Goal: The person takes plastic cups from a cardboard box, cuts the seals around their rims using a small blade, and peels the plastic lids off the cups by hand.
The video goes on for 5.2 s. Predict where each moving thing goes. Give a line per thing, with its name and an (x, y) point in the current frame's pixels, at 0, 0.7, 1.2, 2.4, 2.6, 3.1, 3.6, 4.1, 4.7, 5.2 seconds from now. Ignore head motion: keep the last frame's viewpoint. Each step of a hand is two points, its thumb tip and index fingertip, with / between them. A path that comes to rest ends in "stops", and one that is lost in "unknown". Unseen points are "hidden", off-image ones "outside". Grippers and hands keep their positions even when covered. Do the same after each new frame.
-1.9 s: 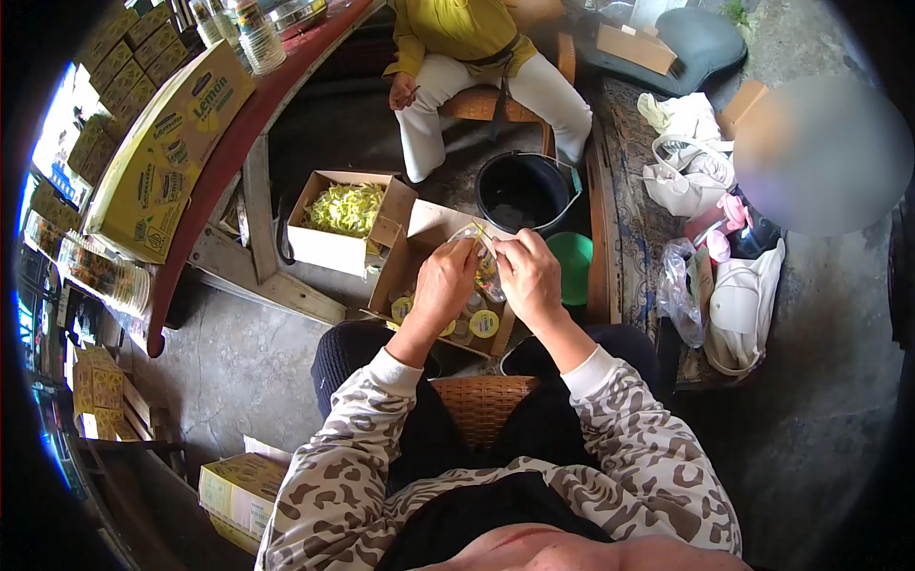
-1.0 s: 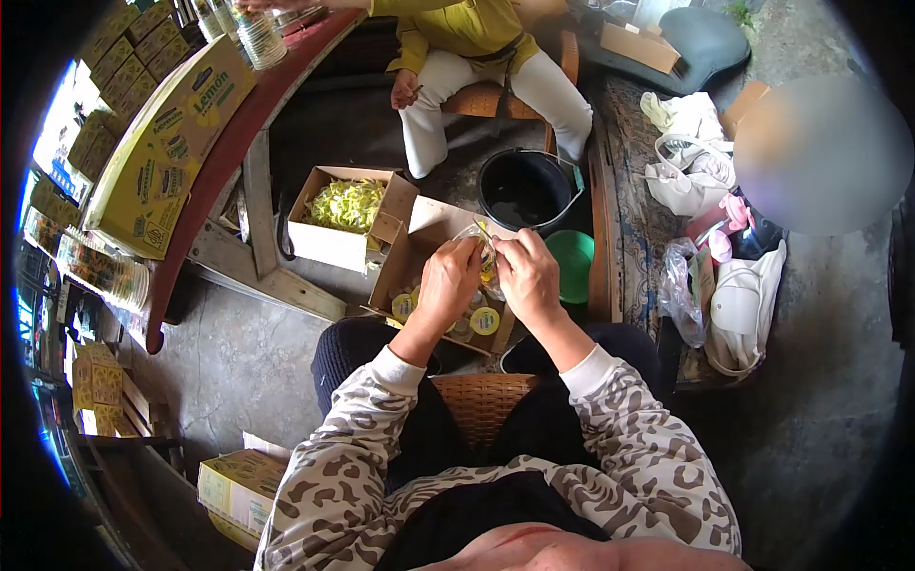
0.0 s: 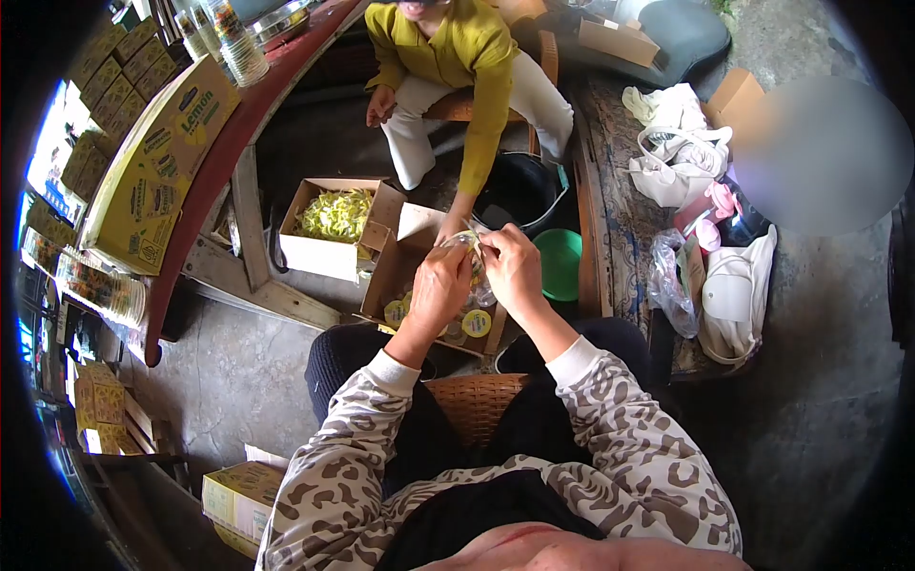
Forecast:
clear printed plastic cup with lid removed: (462, 250) (456, 249) (456, 251) (444, 236) (448, 239) (458, 235) (448, 241) (448, 235) (471, 248) (428, 213)
small metal blade: (475, 231) (474, 242) (472, 247) (474, 235) (469, 234) (488, 215) (473, 233) (482, 220) (488, 220) (514, 200)
left hand: (467, 255)/(468, 247) (468, 256)/(467, 251) (466, 255)/(465, 254) (455, 248)/(452, 232) (457, 250)/(457, 235) (469, 255)/(470, 239) (460, 255)/(459, 242) (458, 253)/(462, 238) (477, 271)/(487, 256) (430, 250)/(444, 228)
right hand: (486, 249)/(485, 242) (487, 253)/(485, 247) (483, 254)/(479, 244) (487, 246)/(488, 243) (484, 249)/(483, 245) (500, 234)/(501, 229) (484, 251)/(483, 244) (495, 239)/(498, 236) (499, 236)/(498, 231) (527, 217)/(528, 210)

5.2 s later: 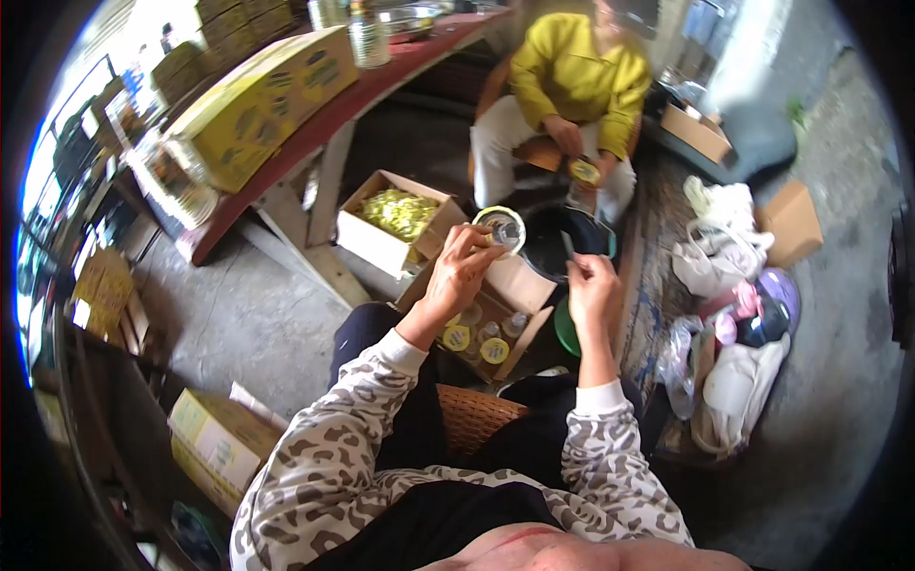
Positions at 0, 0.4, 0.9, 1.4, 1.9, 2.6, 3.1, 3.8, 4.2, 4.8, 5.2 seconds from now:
clear printed plastic cup with lid removed: (497, 231) (404, 208) (190, 140) (133, 111) (158, 149) (152, 155) stops
small metal blade: (568, 246) (566, 248) (559, 249) (558, 251) (556, 252) (549, 254) (564, 250) (546, 266) (550, 266) (565, 251) (559, 245)
plastic cup with yellow Lemon lid: (495, 350) (495, 350) (495, 350) (495, 350) (495, 350) (495, 350) (495, 350) (497, 347) (499, 346) (502, 246) (501, 247)
left hand: (487, 263)/(506, 248) (410, 237)/(420, 223) (147, 164)/(147, 151) (123, 147)/(132, 149) (156, 171)/(151, 182) (184, 180)/(153, 186) (480, 254)/(468, 243) (494, 360)/(509, 345) (498, 351)/(506, 334) (497, 226)/(501, 195) (517, 267)/(515, 232)
right hand: (574, 263)/(576, 258) (571, 265)/(575, 259) (564, 266)/(569, 261) (562, 267)/(567, 262) (562, 268)/(566, 262) (557, 270)/(561, 265) (570, 266)/(574, 261) (556, 280)/(559, 274) (560, 278)/(561, 274) (572, 268)/(574, 265) (575, 260)/(575, 252)

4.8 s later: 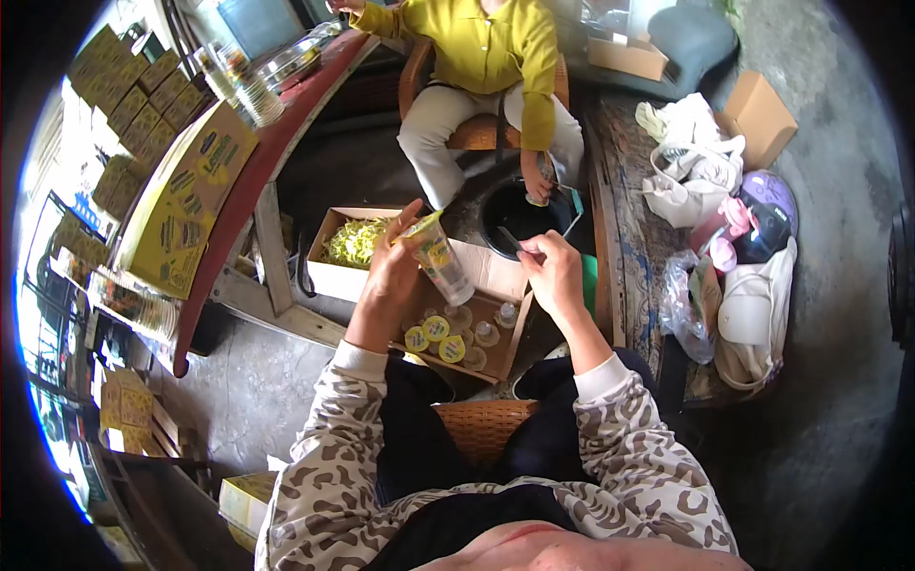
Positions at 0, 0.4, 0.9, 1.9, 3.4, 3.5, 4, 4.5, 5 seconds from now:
small metal blade: (510, 238) (497, 237) (466, 269) (466, 272) (470, 273) (468, 274) (477, 271) (480, 262) (474, 262)
plastic cup with yellow Lemon lid: (437, 260) (431, 261) (455, 277) (455, 282) (455, 275) (454, 274) (450, 273) (436, 265) (441, 269)
left hand: (422, 242)/(422, 205) (458, 277)/(450, 238) (485, 301)/(471, 258) (491, 295)/(467, 258) (488, 293)/(465, 252) (488, 292)/(465, 250) (485, 290)/(459, 247) (471, 280)/(447, 241) (474, 288)/(455, 247)
right hand: (523, 253)/(524, 249) (519, 247)/(515, 239) (486, 276)/(471, 265) (487, 279)/(470, 270) (495, 277)/(482, 270) (494, 277)/(483, 270) (498, 275)/(487, 266) (512, 268)/(499, 258) (500, 270)/(490, 259)

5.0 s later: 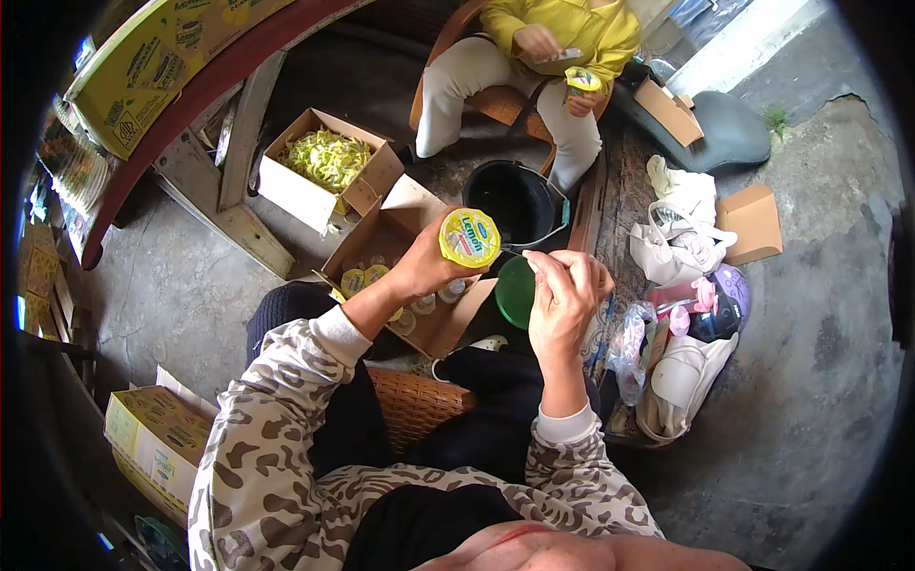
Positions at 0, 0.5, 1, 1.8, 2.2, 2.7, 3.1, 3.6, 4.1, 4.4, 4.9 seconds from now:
small metal blade: (512, 250) (505, 255) (492, 256) (496, 258) (494, 257) (506, 247) (481, 266) (480, 269) (480, 264) (482, 264) (491, 259)
plastic cup with yellow Lemon lid: (469, 240) (473, 249) (471, 253) (471, 253) (472, 253) (470, 252) (473, 255) (475, 262) stops
left hand: (487, 272)/(479, 218) (492, 285)/(487, 231) (488, 287)/(481, 234) (490, 285)/(486, 239) (490, 287)/(484, 237) (488, 287)/(481, 233) (486, 292)/(484, 236) (487, 298)/(487, 238) stops
right hand: (535, 269)/(533, 255) (529, 270)/(523, 257) (526, 272)/(519, 257) (529, 274)/(519, 259) (530, 275)/(519, 260) (533, 269)/(528, 253) (516, 274)/(504, 263) (512, 277)/(496, 269) (506, 274)/(493, 268) (513, 271)/(500, 264) (521, 265)/(512, 255)

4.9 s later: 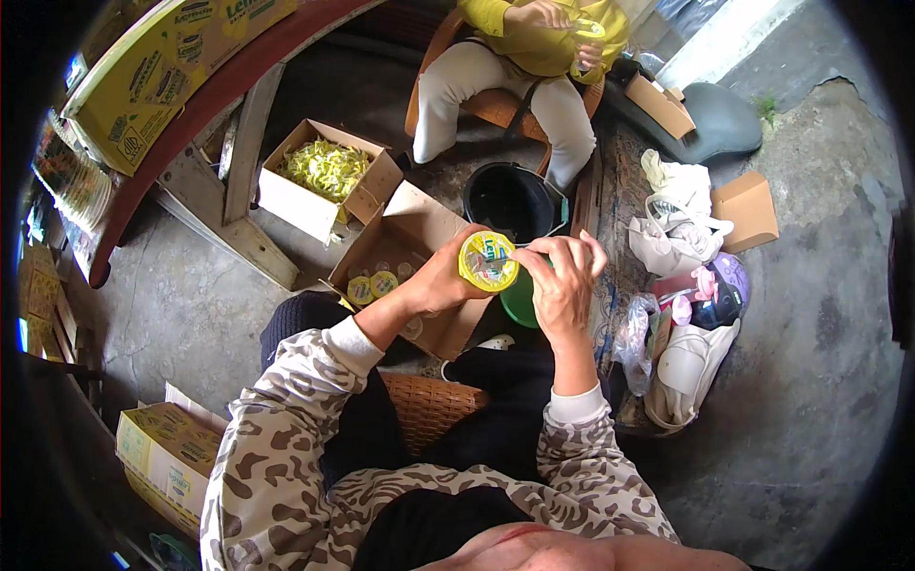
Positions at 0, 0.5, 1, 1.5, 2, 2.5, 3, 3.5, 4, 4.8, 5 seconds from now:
small metal blade: (499, 258) (551, 230) (587, 222) (593, 214) (581, 216) (583, 214) (588, 219) (551, 220) (518, 234) (498, 255) (497, 256)
plastic cup with yellow Lemon lid: (488, 261) (477, 238) (487, 222) (491, 220) (492, 221) (499, 214) (518, 204) (494, 215) (478, 230) (470, 241) (466, 243)
left hand: (497, 295)/(498, 240) (494, 271)/(492, 223) (509, 232)/(501, 212) (500, 232)/(486, 198) (486, 234)/(492, 206) (495, 228)/(497, 210) (517, 220)/(508, 190) (490, 246)/(497, 198) (479, 257)/(477, 207) (483, 278)/(484, 256) (474, 283)/(477, 266)
right hand: (529, 262)/(519, 254) (576, 243)/(572, 236) (602, 238)/(602, 232) (602, 232)/(606, 225) (591, 233)/(594, 226) (593, 231)/(596, 225) (595, 233)/(599, 230) (567, 239)/(570, 232) (543, 252)/(540, 238) (522, 267)/(515, 254) (516, 269)/(507, 258)

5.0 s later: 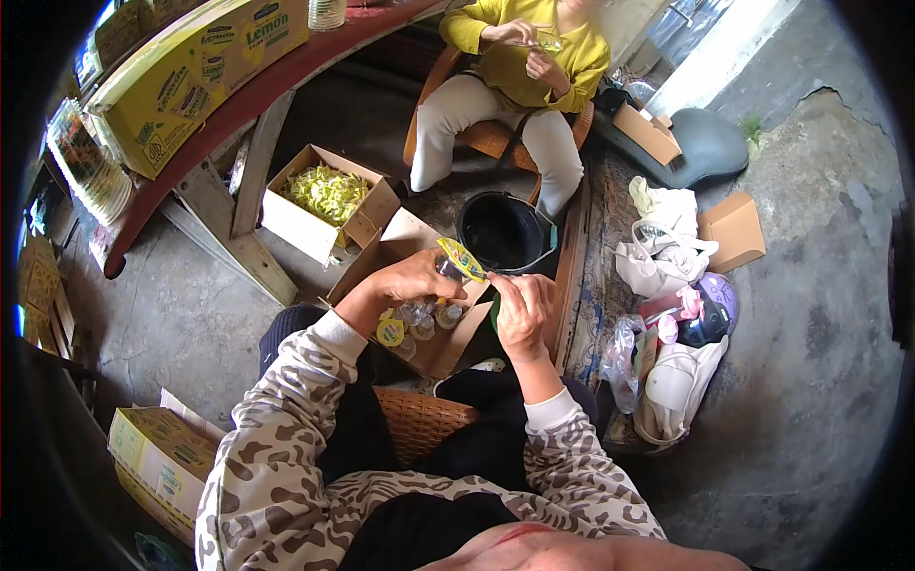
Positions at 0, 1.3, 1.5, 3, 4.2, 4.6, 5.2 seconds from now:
left hand: (463, 298)/(466, 284) (472, 289)/(465, 254) (469, 293)/(473, 265) (461, 294)/(466, 271) (464, 294)/(467, 265) (461, 274)/(453, 239) (464, 279)/(461, 247)

